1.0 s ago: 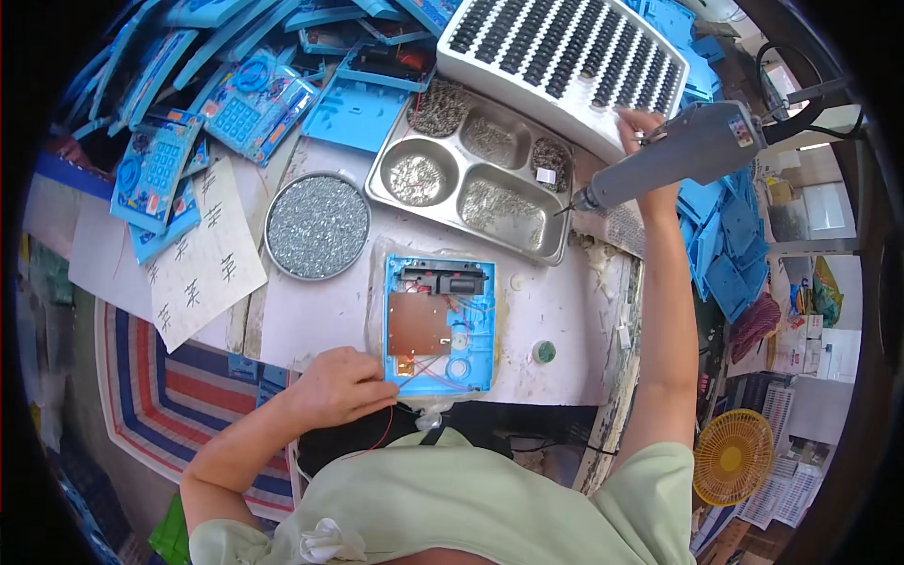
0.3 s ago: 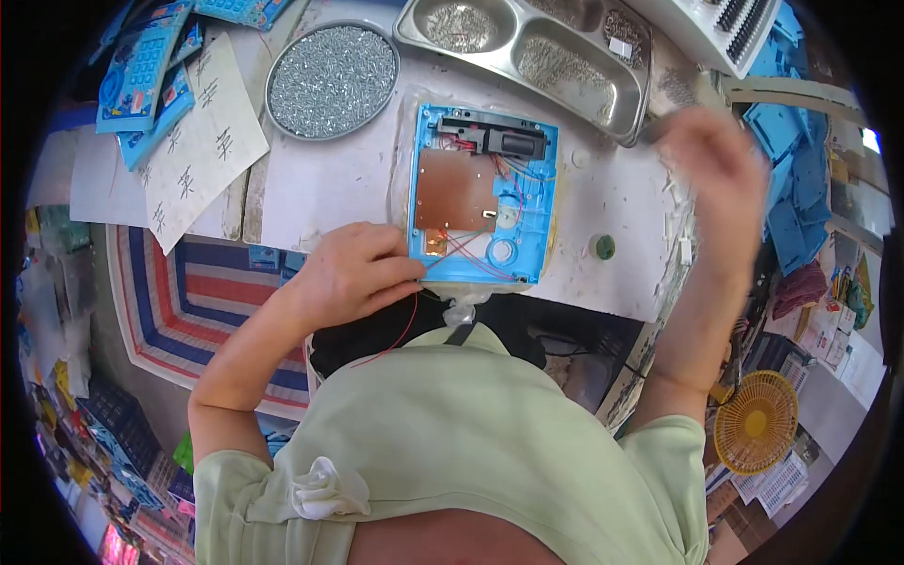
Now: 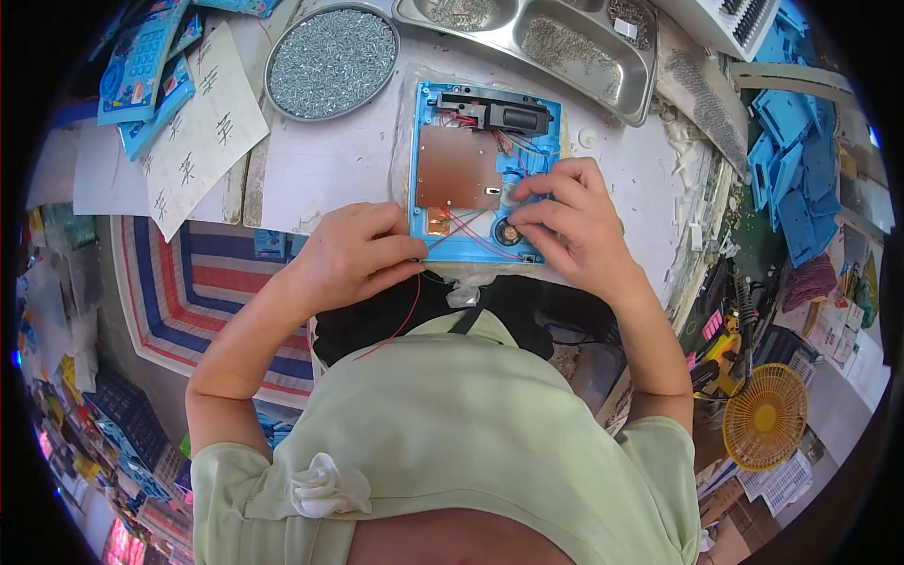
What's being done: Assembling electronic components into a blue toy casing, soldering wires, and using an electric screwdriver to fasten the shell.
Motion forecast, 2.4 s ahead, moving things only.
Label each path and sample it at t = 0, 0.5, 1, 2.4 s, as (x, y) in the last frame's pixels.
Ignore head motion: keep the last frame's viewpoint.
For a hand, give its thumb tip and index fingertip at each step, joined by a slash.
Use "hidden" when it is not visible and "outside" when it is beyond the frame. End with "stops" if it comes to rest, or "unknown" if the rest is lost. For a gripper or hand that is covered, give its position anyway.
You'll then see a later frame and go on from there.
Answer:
left hand: (410, 270)/(416, 254) (400, 273)/(407, 255) (379, 246)/(388, 235) (386, 361)/(393, 359)
right hand: (521, 235)/(521, 217) (640, 191)/(646, 173) (541, 325)/(543, 320) (534, 307)/(547, 306)

